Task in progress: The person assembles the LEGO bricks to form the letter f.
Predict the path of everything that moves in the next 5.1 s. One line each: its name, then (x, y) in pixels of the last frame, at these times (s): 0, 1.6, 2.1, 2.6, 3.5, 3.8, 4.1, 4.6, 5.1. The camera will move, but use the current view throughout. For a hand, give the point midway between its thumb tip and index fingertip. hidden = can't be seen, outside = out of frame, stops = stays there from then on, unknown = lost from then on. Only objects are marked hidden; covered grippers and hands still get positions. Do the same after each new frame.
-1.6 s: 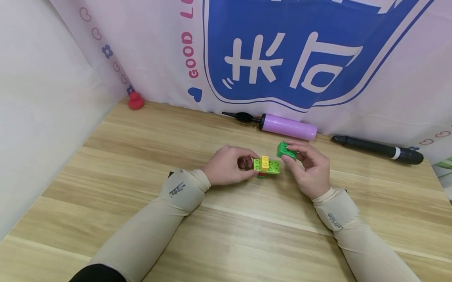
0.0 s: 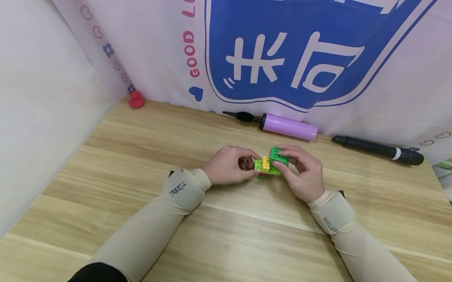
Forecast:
right hand: (270, 159) (264, 163) (264, 163) (264, 164) (263, 164) (262, 164) (262, 164) (262, 163) (259, 166)

